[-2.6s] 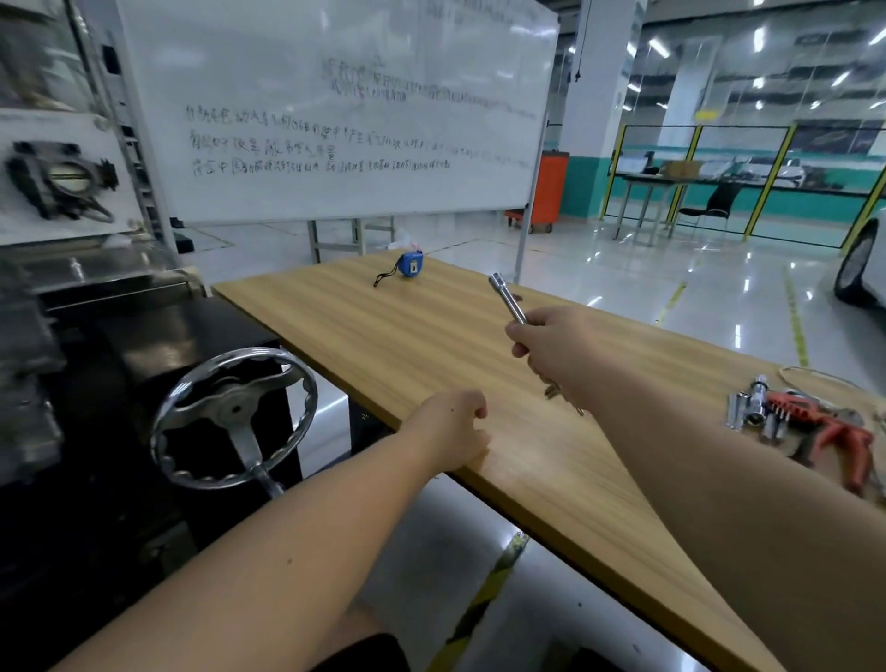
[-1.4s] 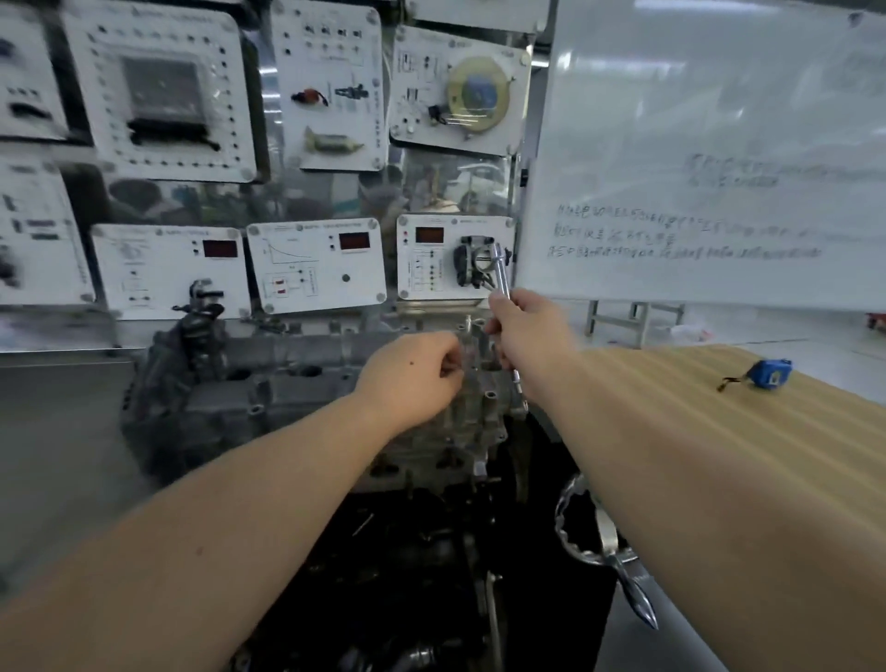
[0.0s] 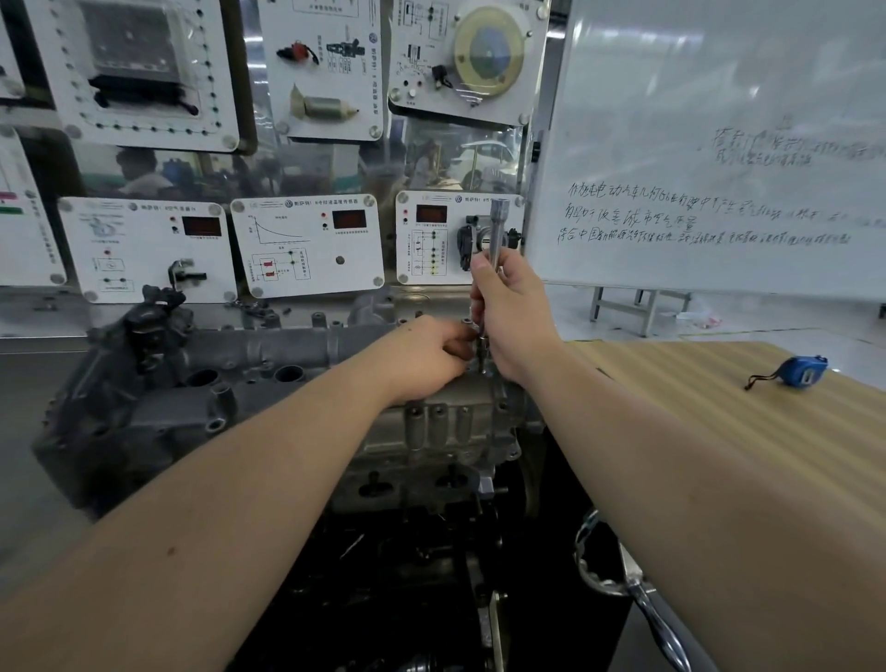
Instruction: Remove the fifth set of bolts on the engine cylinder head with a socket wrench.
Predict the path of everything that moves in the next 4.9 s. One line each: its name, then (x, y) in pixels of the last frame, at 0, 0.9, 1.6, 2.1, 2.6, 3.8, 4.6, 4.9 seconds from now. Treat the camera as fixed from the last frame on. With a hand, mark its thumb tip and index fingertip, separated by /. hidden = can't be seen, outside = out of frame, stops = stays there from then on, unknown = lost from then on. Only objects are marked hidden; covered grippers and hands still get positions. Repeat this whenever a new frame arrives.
left hand: (460, 361)/(486, 334) (488, 327)/(486, 322) (495, 326)/(488, 341) (493, 329)/(486, 342) (470, 338)/(490, 340) stops
right hand: (476, 257)/(470, 271) (463, 269)/(455, 281) (479, 193)/(451, 218) (489, 194)/(452, 237) (481, 253)/(468, 277) (474, 260)/(469, 277) (480, 258)/(481, 236) (475, 264)/(481, 290)

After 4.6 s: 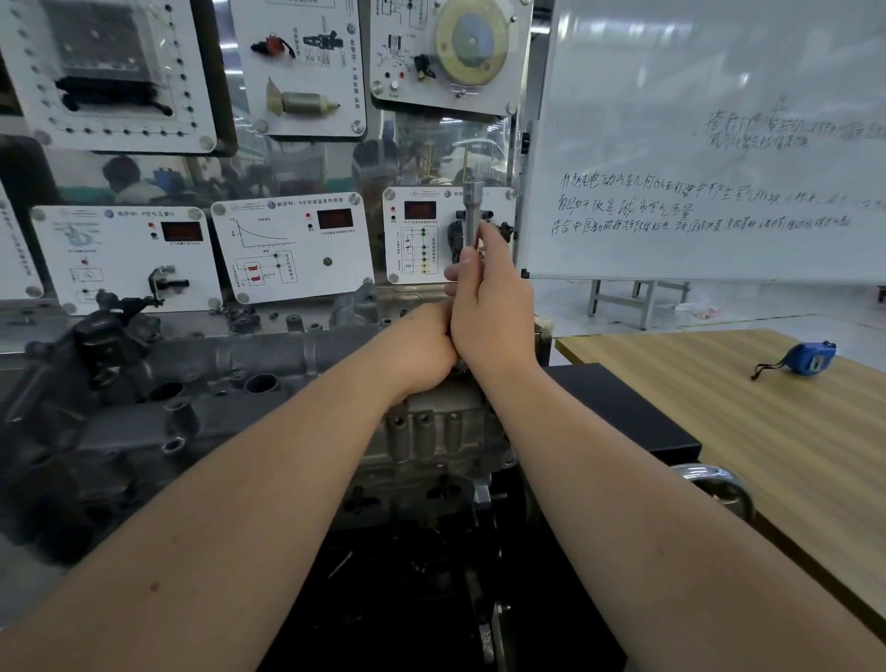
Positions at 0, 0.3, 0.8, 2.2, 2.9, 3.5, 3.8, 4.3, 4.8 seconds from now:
left hand: (454, 335)/(478, 334) (455, 334)/(473, 328) (455, 332)/(472, 334) (449, 335)/(467, 338) (459, 336)/(480, 327) (456, 334)/(480, 330) (455, 335)/(476, 329) (459, 334)/(479, 327) (461, 327)/(488, 317)
right hand: (465, 248)/(466, 225) (460, 255)/(466, 282) (453, 258)/(460, 286) (441, 259)/(449, 282) (458, 253)/(455, 280) (459, 252)/(454, 248) (454, 253)/(456, 285) (455, 255)/(456, 285) (466, 251)/(472, 297)

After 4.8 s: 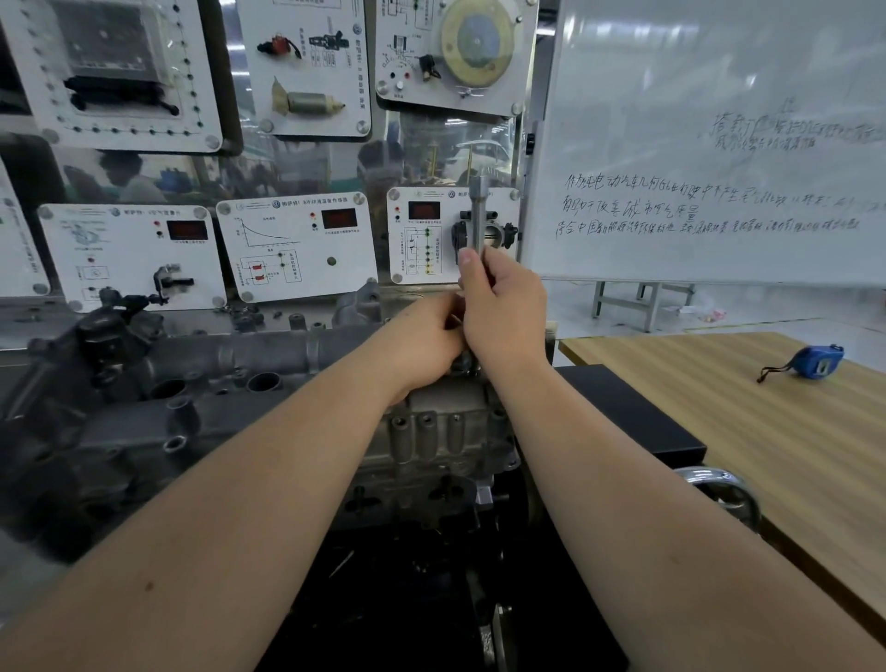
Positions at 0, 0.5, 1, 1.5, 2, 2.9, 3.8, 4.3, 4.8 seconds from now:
left hand: (464, 327)/(491, 316) (466, 331)/(496, 317) (461, 333)/(483, 322) (458, 333)/(476, 331) (457, 334)/(477, 329) (466, 328)/(497, 313) (458, 338)/(474, 341) (459, 335)/(481, 337) (458, 331)/(482, 332)
right hand: (470, 250)/(475, 296) (470, 253)/(468, 288) (462, 258)/(465, 282) (462, 257)/(470, 288) (469, 255)/(458, 272) (476, 255)/(463, 272) (458, 251)/(460, 287) (466, 255)/(462, 257) (469, 253)/(465, 278)

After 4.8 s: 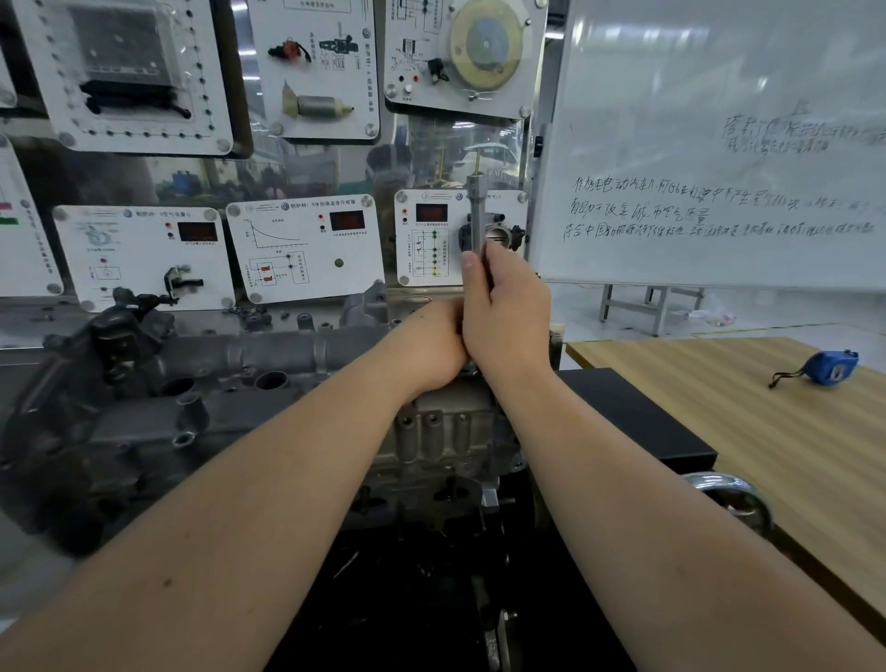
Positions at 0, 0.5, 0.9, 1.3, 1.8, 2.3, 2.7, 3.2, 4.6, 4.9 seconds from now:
left hand: (465, 333)/(489, 334) (461, 331)/(487, 330) (458, 331)/(477, 331) (470, 329)/(503, 326) (466, 337)/(485, 333) (464, 333)/(487, 330) (474, 332)/(497, 329) (471, 332)/(491, 333) (466, 330)/(487, 329) (469, 327)/(499, 314)
right hand: (476, 254)/(472, 280) (472, 256)/(468, 280) (462, 256)/(460, 259) (482, 253)/(494, 221) (474, 254)/(491, 219) (476, 251)/(464, 252) (481, 251)/(463, 271) (482, 252)/(467, 259) (472, 254)/(470, 280) (475, 252)/(484, 226)

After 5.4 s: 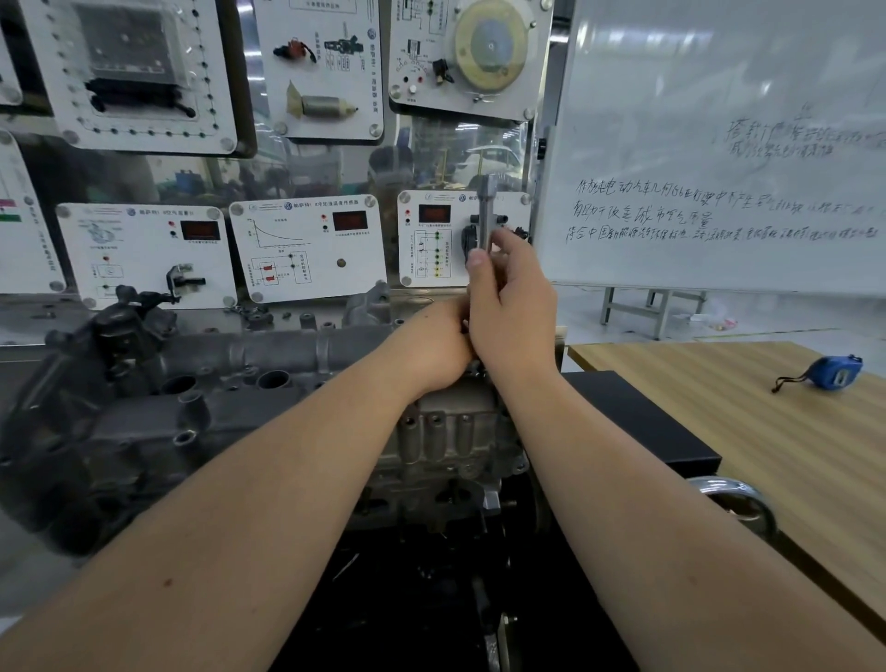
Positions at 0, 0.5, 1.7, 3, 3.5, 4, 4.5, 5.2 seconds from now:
left hand: (473, 332)/(498, 322) (467, 335)/(487, 332) (472, 335)/(494, 335) (470, 333)/(490, 335) (464, 332)/(483, 334) (468, 332)/(486, 334) (470, 332)/(495, 329) (472, 340)/(494, 331)
right hand: (478, 253)/(485, 230) (468, 253)/(470, 278) (480, 255)/(476, 287) (468, 258)/(466, 268) (461, 258)/(463, 286) (472, 258)/(481, 283) (475, 255)/(475, 279) (480, 255)/(469, 276)

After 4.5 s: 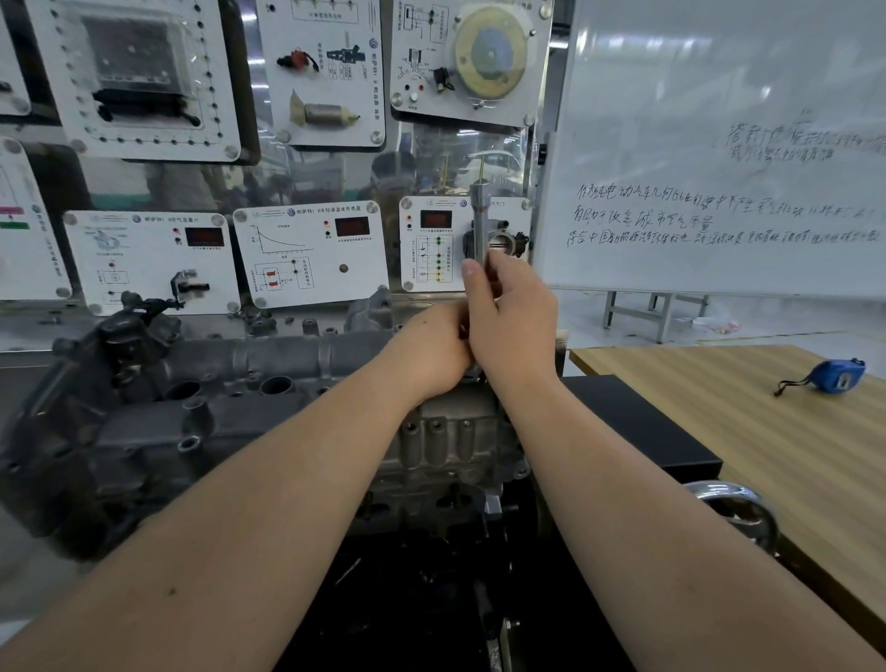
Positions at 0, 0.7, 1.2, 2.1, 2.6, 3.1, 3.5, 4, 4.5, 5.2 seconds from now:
silver socket wrench extension bar: (482, 259) (486, 258) (496, 258) (492, 259) (499, 258) (496, 259) (495, 258) (494, 258) (505, 257) (489, 260)
right hand: (475, 261)/(475, 285) (480, 261)/(469, 282) (489, 258)/(478, 256) (488, 259)/(484, 254) (493, 257)/(480, 269) (491, 258)/(492, 240) (489, 259)/(476, 274) (491, 258)/(484, 259) (495, 255)/(484, 254) (481, 263)/(476, 292)

